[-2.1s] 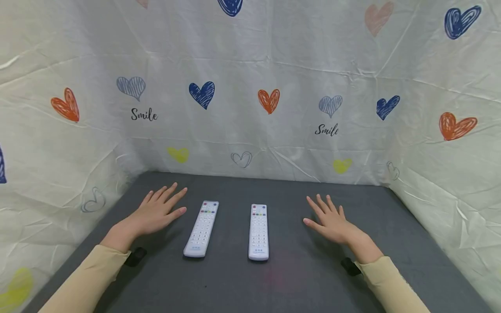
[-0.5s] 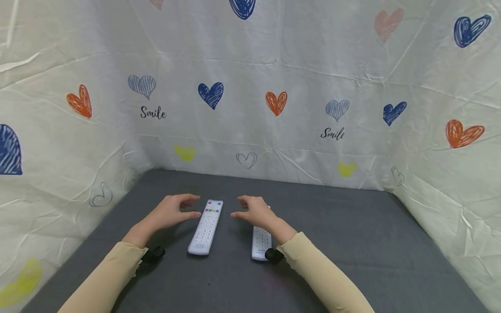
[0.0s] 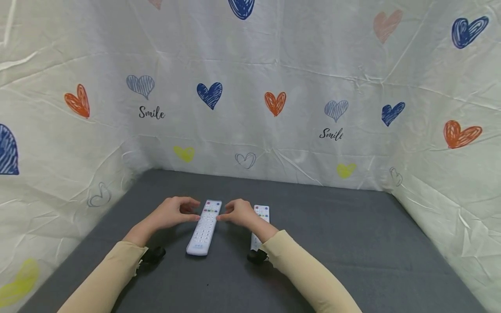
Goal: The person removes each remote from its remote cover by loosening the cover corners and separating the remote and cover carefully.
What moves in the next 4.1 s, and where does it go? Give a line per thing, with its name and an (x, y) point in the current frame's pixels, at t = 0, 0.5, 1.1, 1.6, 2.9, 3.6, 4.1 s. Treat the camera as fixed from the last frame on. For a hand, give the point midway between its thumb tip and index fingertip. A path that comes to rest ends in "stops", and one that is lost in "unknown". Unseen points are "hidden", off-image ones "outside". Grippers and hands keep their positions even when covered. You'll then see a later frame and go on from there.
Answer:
white remote control: (205, 227) (205, 227) (205, 227) (208, 218) (216, 195) (215, 197) (215, 207)
translucent silicone remote cover: (205, 228) (205, 228) (205, 228) (208, 219) (216, 196) (215, 197) (215, 207)
left hand: (188, 209) (190, 215) (191, 214) (192, 207) (197, 192) (196, 195) (196, 197)
right hand: (208, 211) (203, 218) (203, 220) (204, 211) (209, 195) (210, 197) (210, 200)

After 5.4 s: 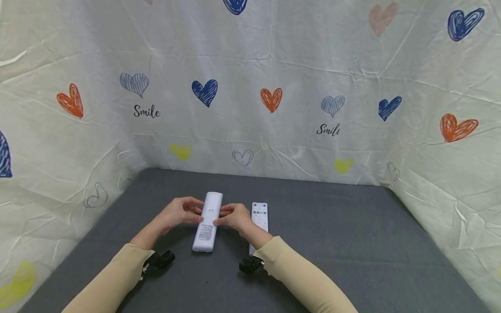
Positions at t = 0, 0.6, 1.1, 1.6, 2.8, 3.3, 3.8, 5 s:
white remote control: (208, 222) (208, 226) (209, 226) (209, 225) (208, 222) (208, 219) (208, 215) (207, 212)
translucent silicone remote cover: (208, 223) (208, 226) (209, 226) (209, 226) (208, 223) (208, 219) (208, 215) (207, 212)
left hand: (192, 209) (192, 213) (192, 211) (195, 199) (196, 189) (193, 183) stops
right hand: (203, 214) (204, 217) (204, 217) (205, 217) (206, 206) (206, 195) (208, 185) (204, 181)

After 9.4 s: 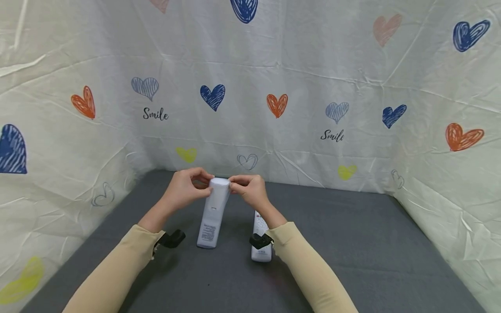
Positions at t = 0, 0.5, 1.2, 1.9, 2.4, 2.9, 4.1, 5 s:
white remote control: (213, 214) (212, 214) (213, 214) (213, 218) (214, 220) (213, 221) stops
translucent silicone remote cover: (213, 215) (212, 215) (213, 215) (213, 219) (214, 220) (213, 222) stops

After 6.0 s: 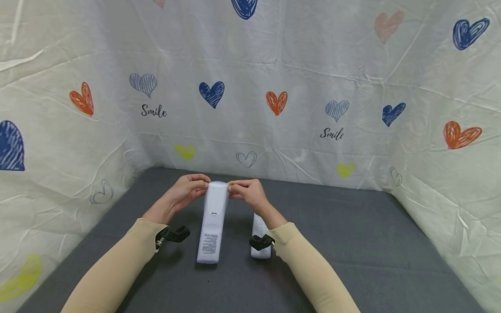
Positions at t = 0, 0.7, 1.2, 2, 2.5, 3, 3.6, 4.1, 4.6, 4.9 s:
white remote control: (213, 223) (212, 224) (214, 224) (214, 217) (214, 210) stops
translucent silicone remote cover: (213, 223) (212, 225) (214, 224) (214, 219) (214, 213) (213, 216) (212, 221) (212, 223) stops
left hand: (197, 182) (198, 183) (200, 183) (198, 181) (199, 176) (196, 180) (194, 192) (193, 198) (193, 201) (193, 205)
right hand: (215, 185) (215, 187) (217, 187) (214, 185) (214, 181) (212, 185) (211, 196) (210, 203) (210, 206) (210, 207)

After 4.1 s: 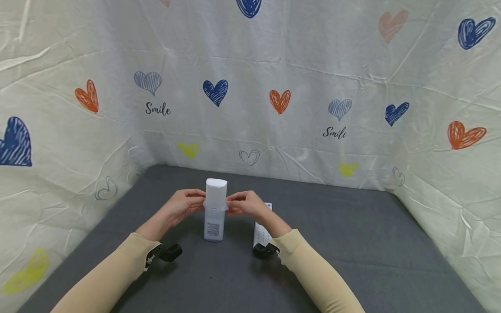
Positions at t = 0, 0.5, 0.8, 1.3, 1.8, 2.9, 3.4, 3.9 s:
left hand: (196, 196) (196, 199) (196, 203) (195, 208) stops
right hand: (212, 201) (213, 203) (213, 205) (213, 210) (212, 213) (212, 209) (212, 211) (211, 214)

